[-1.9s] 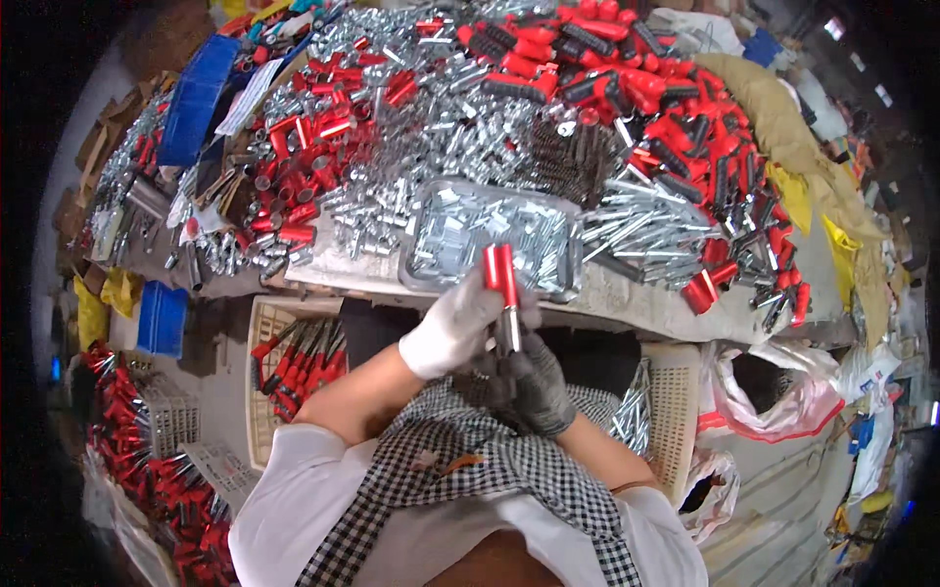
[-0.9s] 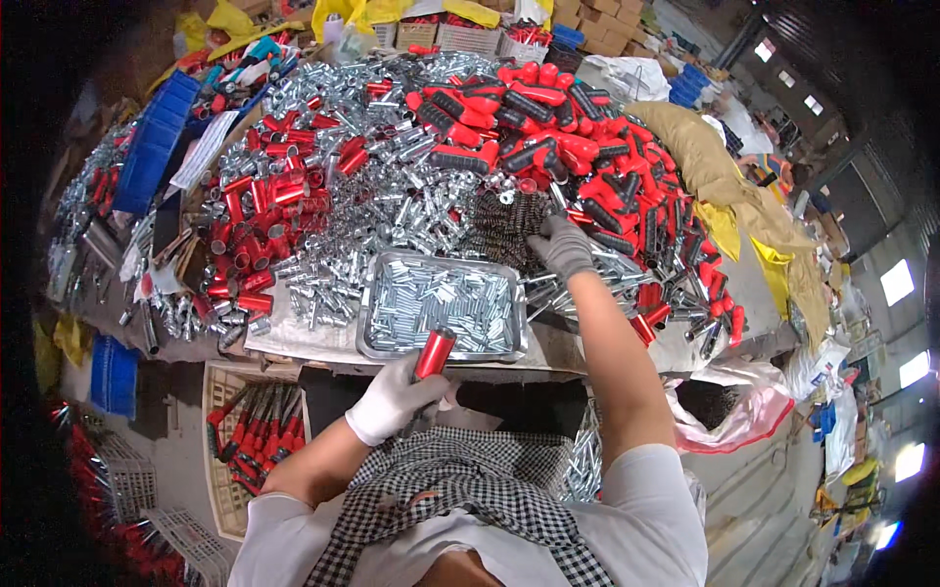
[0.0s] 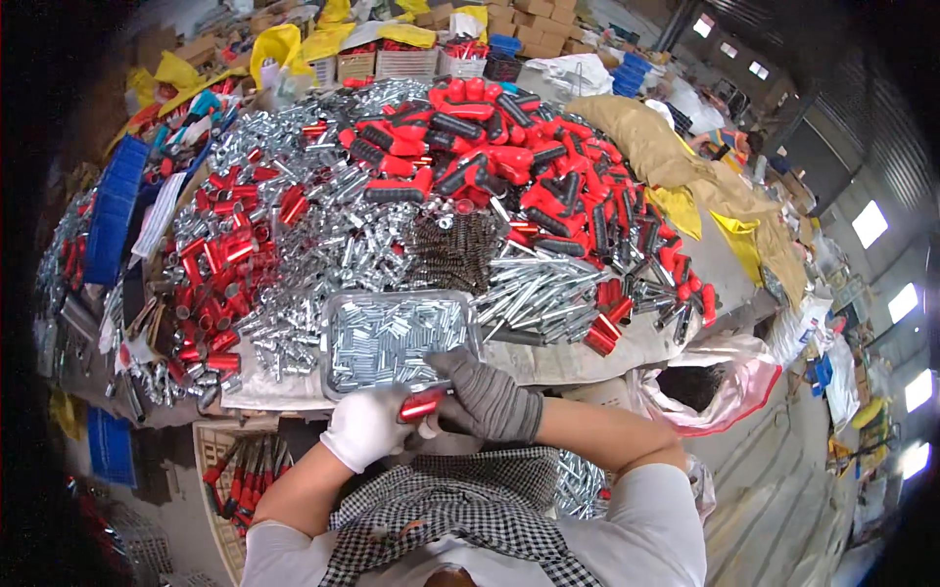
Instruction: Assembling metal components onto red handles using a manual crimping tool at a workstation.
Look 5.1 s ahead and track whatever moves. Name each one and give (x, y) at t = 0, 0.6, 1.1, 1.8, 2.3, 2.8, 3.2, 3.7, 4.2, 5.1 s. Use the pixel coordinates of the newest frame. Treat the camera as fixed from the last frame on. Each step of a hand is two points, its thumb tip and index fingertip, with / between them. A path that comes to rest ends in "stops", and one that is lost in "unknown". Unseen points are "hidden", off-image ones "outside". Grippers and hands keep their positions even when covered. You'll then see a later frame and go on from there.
steel barrel with red sleeve: (416, 408) (395, 406) (391, 411) (419, 488) (413, 418) (402, 477) (397, 416) (400, 427) (413, 451) (342, 412)
red and black pistol handle: hidden (551, 169) (508, 395) (501, 433) (480, 457) (483, 415) (477, 455) (482, 461) (488, 417) (414, 441)
left hand: (422, 421)/(405, 407) (410, 419)/(398, 398) (386, 419)/(375, 402) (422, 518)/(414, 506) (390, 411)/(382, 401) (407, 515)/(392, 502) (369, 418)/(368, 405) (380, 424)/(377, 410) (410, 481)/(401, 461) (318, 393)/(314, 380)
right hand: (436, 412)/(426, 358) (531, 206)/(551, 176) (511, 406)/(483, 359) (498, 477)/(471, 473) (474, 438)/(433, 423) (472, 475)/(450, 462) (445, 447)/(427, 419) (451, 455)/(435, 429) (468, 453)/(439, 429) (394, 458)/(386, 419)

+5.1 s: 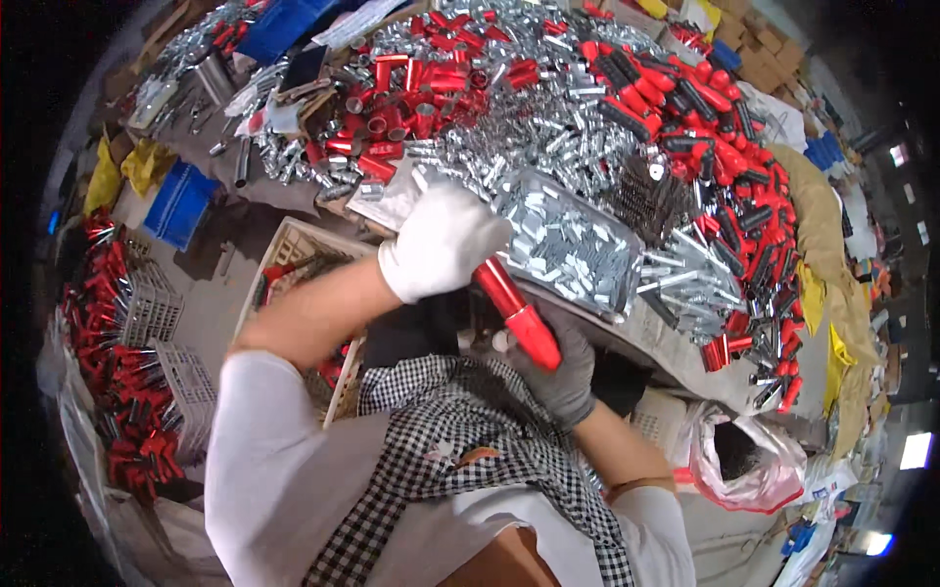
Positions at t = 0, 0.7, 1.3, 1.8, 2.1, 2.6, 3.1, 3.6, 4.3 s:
steel barrel with red sleeve: (489, 273) (414, 317) hidden hidden hidden hidden hidden (501, 343) (498, 341)
red and black pistol handle: (536, 340) (389, 360) (399, 355) (399, 339) (397, 333) (410, 345) (422, 357) (429, 378) hidden
small silver nozzle: hidden (447, 216) (502, 297) (498, 293) (491, 280) (497, 276) (527, 304) (540, 316) (558, 333)
silver end sleeve: hidden hidden hidden hidden hidden hidden (586, 272) (531, 335) (532, 337)
left hand: (479, 242)/(485, 228) (433, 302)/(452, 295) (498, 319)/(528, 280) (489, 317)/(520, 291) (486, 298)/(504, 280) (500, 296)/(507, 278) (494, 333)/(521, 315) (515, 367)/(515, 345) (519, 366)/(517, 340)
right hand: (503, 346)/(525, 304) (443, 222)/(458, 208) (504, 320)/(487, 290) (488, 317)/(468, 269) (549, 133)/(557, 114) (578, 67)/(593, 72) (574, 285)/(581, 248) (523, 354)/(514, 291) (555, 341)/(554, 274)

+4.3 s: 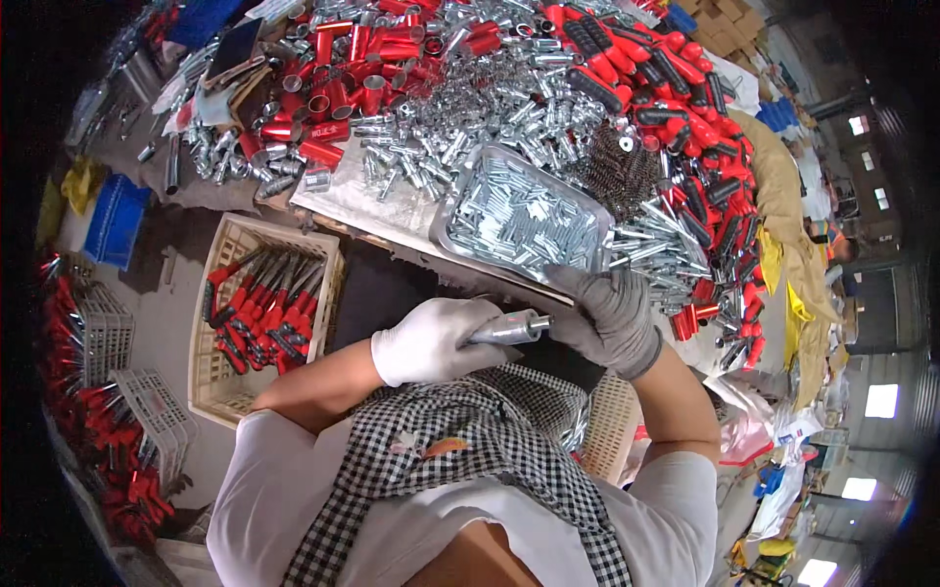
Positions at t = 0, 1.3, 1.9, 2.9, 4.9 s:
steel barrel with red sleeve: (477, 336) (485, 333) (483, 321) hidden (300, 301)
red and black pistol handle: hidden hidden (524, 354) hidden (311, 352)
silver end sleeve: (513, 329) (520, 326) hidden hidden (291, 271)
left hand: (502, 361)/(497, 333) (493, 341)/(489, 317) (473, 312)/(486, 317) (486, 323)/(490, 328) (325, 316)/(323, 316)
right hand: (541, 335)/(539, 266) (503, 357)/(504, 303) (519, 352)/(504, 340) (473, 272)/(484, 255) (417, 335)/(404, 339)

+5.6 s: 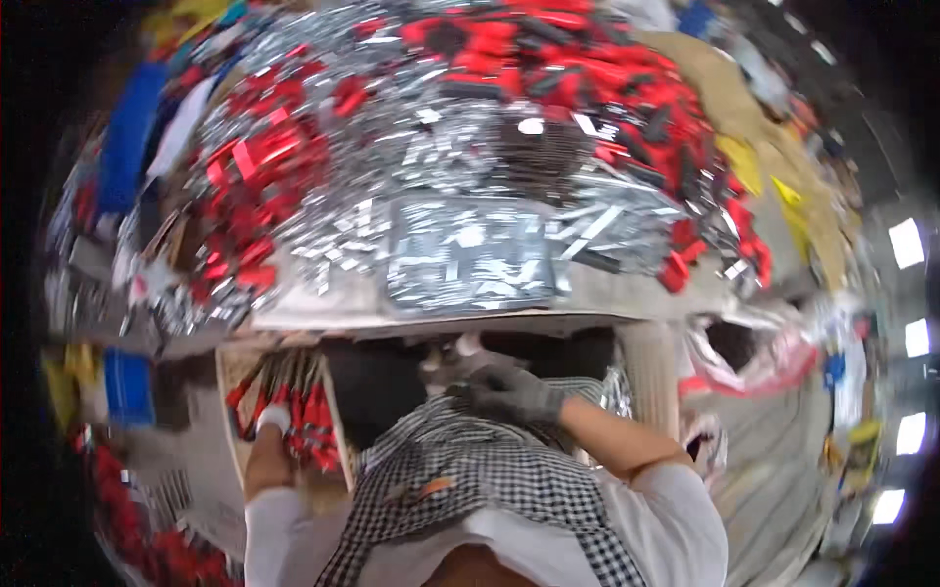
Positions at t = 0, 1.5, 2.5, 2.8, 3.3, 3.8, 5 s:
steel piston rod: hidden (558, 319) (506, 360) (502, 376) (519, 356) (535, 334) (550, 295)
silver cylindrical sleeve: hidden hidden (438, 333) (471, 359) (503, 375) (523, 301) outside
left hand: (291, 398)/(288, 396) (445, 80)/(431, 71) (426, 332)/(415, 306) (468, 358)/(463, 335) (506, 381)/(511, 357) (517, 273)/(493, 270) (397, 28)/(386, 11)
right hand: (478, 393)/(466, 378) (574, 294)/(544, 290) (502, 356)/(483, 360) (501, 369)/(485, 344) (497, 396)/(488, 320) (530, 354)/(532, 305) (566, 325)/(546, 305)

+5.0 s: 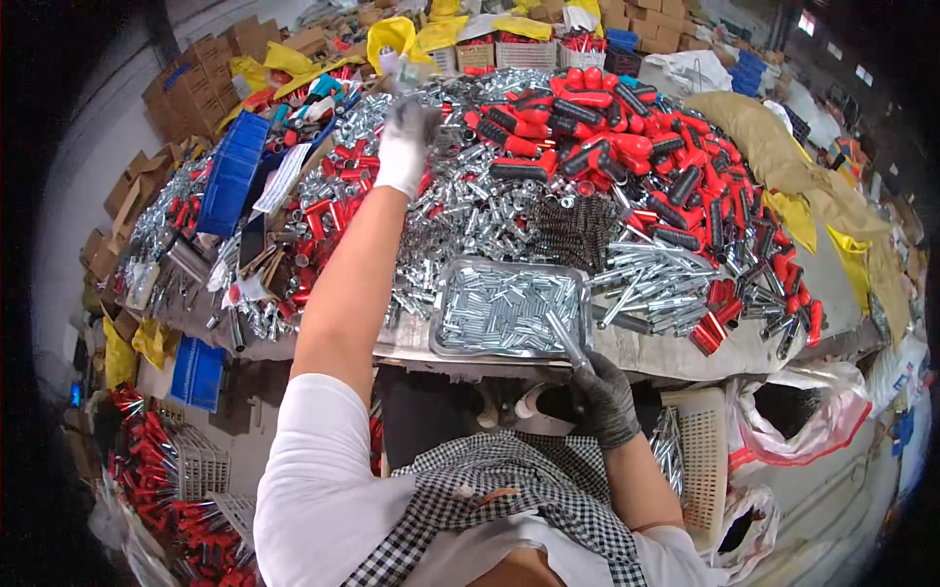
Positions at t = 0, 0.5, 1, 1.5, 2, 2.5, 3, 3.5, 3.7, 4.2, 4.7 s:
steel piston rod: (570, 345) (563, 343) (569, 344) (573, 342) (570, 342) (567, 299) (582, 312) (526, 374) (563, 316) (563, 282) (582, 365)
short silver bushing: hidden hidden hidden hidden hidden (515, 248) (525, 314) (488, 367) (493, 352) (470, 275) (535, 350)
left hand: (437, 123)/(429, 108) (480, 205)/(464, 196) (486, 208)/(486, 172) (465, 156)/(459, 125) (465, 170)/(464, 152) (531, 251)/(525, 236) (536, 325)/(521, 298) (503, 352)/(508, 339) (498, 356)/(503, 335) (475, 284)/(462, 263) (515, 364)/(536, 331)
right hand: (580, 371)/(569, 355) (574, 365)/(563, 356) (576, 367)/(568, 358) (579, 368)/(570, 358) (582, 368)/(576, 351) (568, 314)/(553, 303) (564, 338)/(564, 320) (530, 394)/(536, 360) (536, 358)/(546, 330) (554, 315)/(568, 287) (587, 383)/(588, 352)

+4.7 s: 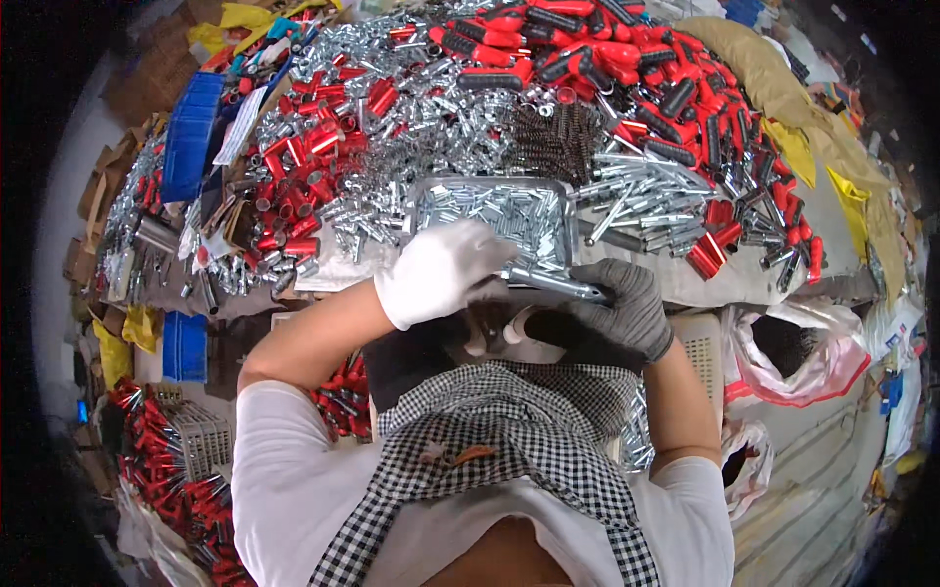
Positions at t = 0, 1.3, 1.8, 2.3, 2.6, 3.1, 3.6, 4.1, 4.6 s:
steel piston rod: (568, 288) (651, 307) (635, 293) (596, 300) (569, 311) (516, 345) (546, 319) (550, 311) hidden
short silver bushing: (514, 273) (629, 278) (618, 265) (576, 275) (532, 290) hidden hidden hidden hidden
dark slotted steel tube: hidden hidden (590, 89) (498, 239) (464, 291) (497, 350) (520, 312) (529, 308) (534, 327)
small steel pin: hidden hidden hidden hidden hidden hidden hidden (481, 270) (525, 315)
left hand: (494, 290)/(514, 251) (607, 101)/(612, 97) (580, 44)/(600, 69) (511, 277)/(528, 245) (446, 298)/(457, 284) (490, 322)/(485, 321) (470, 231)/(478, 217) (507, 274)/(511, 269) (514, 305)/(515, 308)
right hand: (575, 308)/(575, 273) (640, 321)/(647, 302) (630, 313)/(630, 296) (598, 320)/(595, 301) (567, 331)/(574, 306) (503, 375)/(515, 307) (535, 345)/(543, 317) (532, 336)/(543, 304) (513, 354)/(528, 314)

